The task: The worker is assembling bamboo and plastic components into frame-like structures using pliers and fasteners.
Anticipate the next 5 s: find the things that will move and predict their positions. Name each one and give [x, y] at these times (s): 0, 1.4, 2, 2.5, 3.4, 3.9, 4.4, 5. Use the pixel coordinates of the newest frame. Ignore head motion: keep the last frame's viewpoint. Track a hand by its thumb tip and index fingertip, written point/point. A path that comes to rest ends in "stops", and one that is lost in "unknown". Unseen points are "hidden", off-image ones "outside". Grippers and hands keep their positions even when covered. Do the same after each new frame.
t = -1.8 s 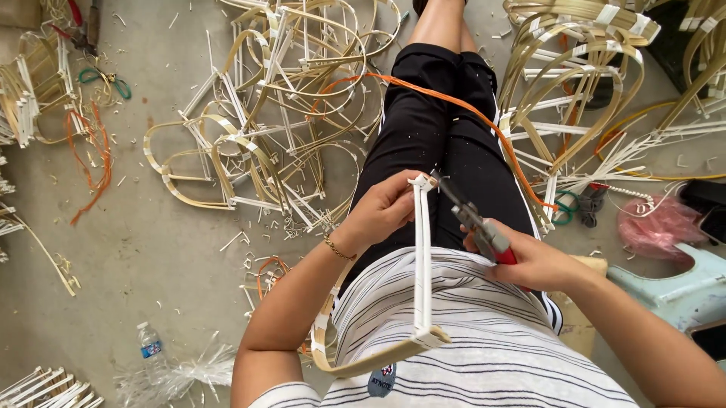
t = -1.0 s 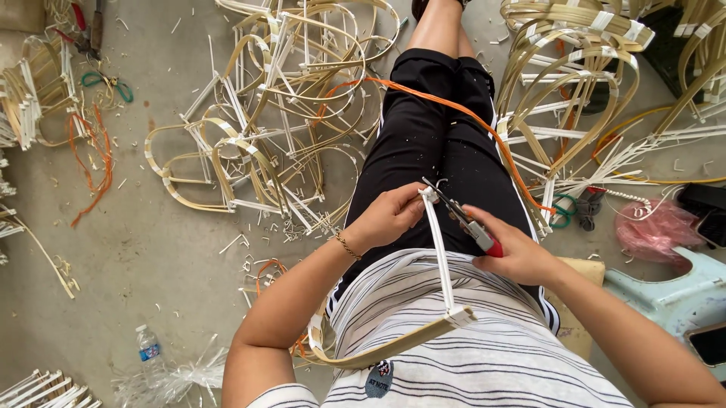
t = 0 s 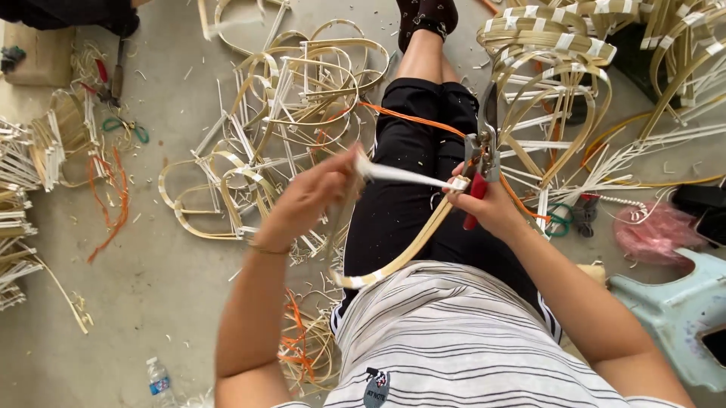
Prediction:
red-handled pruning shears: [481, 159] [480, 223] [469, 235] [456, 230] [405, 232] [419, 242] stops
U-shaped bamboo frame with white crossbar: [391, 221] [376, 300] [391, 306] [386, 276] [231, 88] hidden hidden hidden
U-shaped bamboo frame with white crossbar: [547, 125] [547, 125] [547, 125] [547, 125] [547, 125] [547, 125] [561, 153] outside
left hand: [346, 169]/[350, 144] [414, 211]/[431, 198] [421, 214]/[433, 209] [411, 211]/[422, 213] [250, 141]/[230, 138] [414, 189]/[406, 160] [419, 175]/[410, 145] [412, 158]/[409, 143]
right hand: [449, 194]/[452, 172] [484, 269]/[467, 214] [482, 278]/[456, 214] [469, 262]/[454, 225] [422, 249]/[410, 209] [502, 170]/[500, 169] [552, 152]/[549, 149] [655, 251]/[654, 247]

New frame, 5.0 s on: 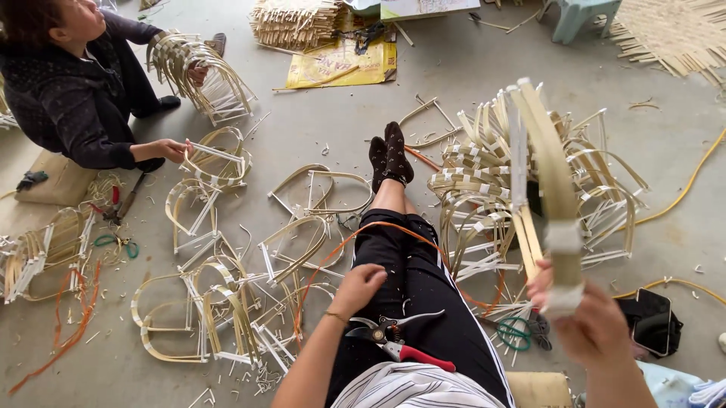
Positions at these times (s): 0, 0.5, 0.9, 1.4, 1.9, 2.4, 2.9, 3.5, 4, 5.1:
U-shaped bamboo frame with white crossbar: [542, 204] [424, 266] [435, 260] [353, 213] [407, 246] [434, 254] [427, 250] [407, 277] [402, 268] [412, 247]
left hand: [381, 275]/[379, 265] [378, 274]/[378, 264] [376, 268]/[377, 251] [330, 246]/[330, 232] [357, 255]/[358, 253] [372, 266]/[365, 243] [372, 275]/[369, 254] [357, 256]/[344, 241] [341, 242]/[373, 241] [359, 221]/[360, 214]
right hand: [541, 301]/[536, 294] [449, 335]/[434, 329] [438, 333]/[445, 329] [499, 274]/[485, 268] [444, 278]/[441, 264] [464, 264]/[458, 253] [475, 260]/[479, 236] [454, 295]/[452, 264] [454, 275]/[450, 262] [500, 284]/[447, 280]

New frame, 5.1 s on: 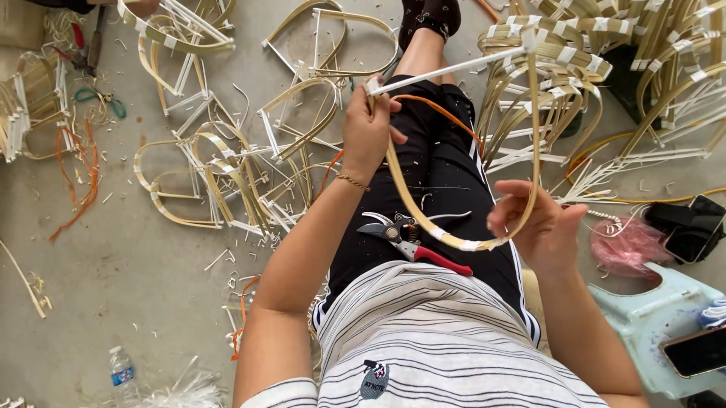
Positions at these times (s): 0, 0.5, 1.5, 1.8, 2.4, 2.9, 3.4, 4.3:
U-shaped bamboo frame with white crossbar: [465, 153] [419, 177] [471, 188] [470, 160] [462, 178] [443, 203] [371, 223] [372, 237]
left hand: [386, 93]/[387, 82] [332, 131]/[361, 138] [374, 139]/[403, 148] [403, 174]/[401, 177] [398, 164]/[396, 157] [393, 139]/[375, 98] [393, 174]/[402, 164] [425, 210]/[413, 206]
right hand: [574, 207]/[496, 187] [484, 195]/[462, 200] [482, 241]/[450, 212] [482, 232]/[461, 221] [506, 216]/[505, 179] [483, 254]/[484, 223] [445, 180]/[427, 162] [441, 202]/[407, 182]

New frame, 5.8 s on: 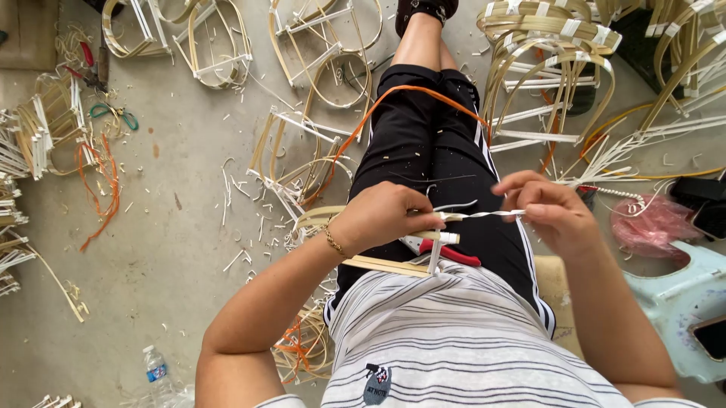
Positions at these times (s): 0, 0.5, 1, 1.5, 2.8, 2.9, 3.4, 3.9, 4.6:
left hand: [442, 224]/[430, 219] [444, 218]/[432, 212] [434, 209]/[442, 202] [425, 201]/[426, 197] [437, 220]/[441, 215] [438, 222]/[442, 218] [437, 217]/[445, 209] [439, 230]/[445, 223] [436, 221]/[434, 210]
right hand: [534, 207]/[527, 214] [466, 217]/[456, 198] [469, 201]/[465, 194] [444, 184]/[440, 188] [464, 213]/[462, 210] [459, 211]/[455, 212] [455, 238]/[456, 231] [447, 205]/[457, 216] [448, 238]/[448, 260]

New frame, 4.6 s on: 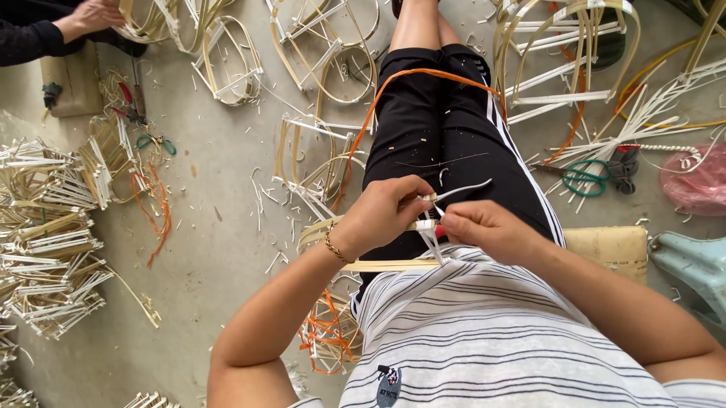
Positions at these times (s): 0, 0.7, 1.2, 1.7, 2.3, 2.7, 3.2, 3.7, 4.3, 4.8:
left hand: [429, 207]/[427, 196] [433, 207]/[428, 199] [433, 224]/[431, 213] [435, 220]/[434, 209] [442, 221]/[431, 195] [443, 221]/[434, 198] [443, 216]/[442, 204] [442, 217]/[439, 205] [432, 210]/[433, 200] [434, 204]/[432, 197]
right hand: [446, 221]/[452, 243] [465, 166]/[455, 191] [449, 225]/[445, 217] [472, 245]/[464, 240] [462, 204]/[460, 186] [456, 206]/[445, 183] [454, 203]/[441, 182] [455, 205]/[441, 182] [458, 221]/[451, 195] [449, 217]/[451, 216]

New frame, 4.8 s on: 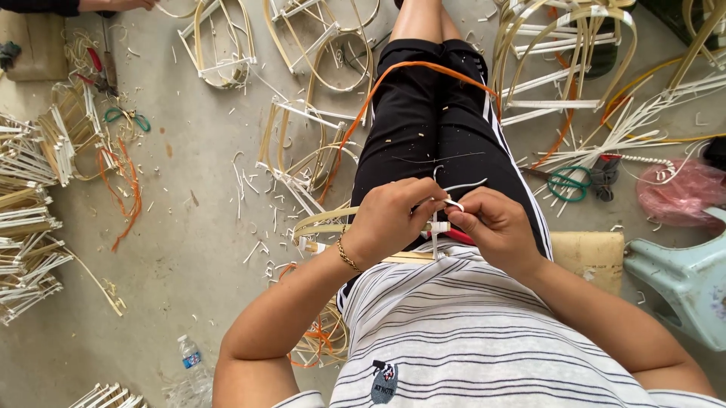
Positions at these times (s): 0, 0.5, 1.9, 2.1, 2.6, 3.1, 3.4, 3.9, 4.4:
U-shaped bamboo frame with white crossbar: [374, 232] [375, 233] [373, 236] [371, 236] [381, 212] stops
U-shaped bamboo frame with white crossbar: [315, 176] [315, 176] [315, 176] [315, 176] [315, 176] [321, 200] [327, 202] [274, 153] [239, 104]
left hand: [442, 202]/[440, 195] [453, 218]/[443, 205] [447, 236]/[431, 204] [455, 234]/[437, 202] [386, 154]/[373, 121] [355, 224]/[352, 221] [375, 212]/[363, 206] [289, 119]/[300, 119] [330, 132]/[338, 123]
right hand: [453, 217]/[455, 217] [459, 195]/[455, 202] [443, 212]/[433, 201] [438, 202]/[431, 193] [520, 190]/[523, 175] [444, 237]/[432, 214] [421, 212]/[415, 180] [471, 199]/[470, 171] [554, 176]/[555, 163]

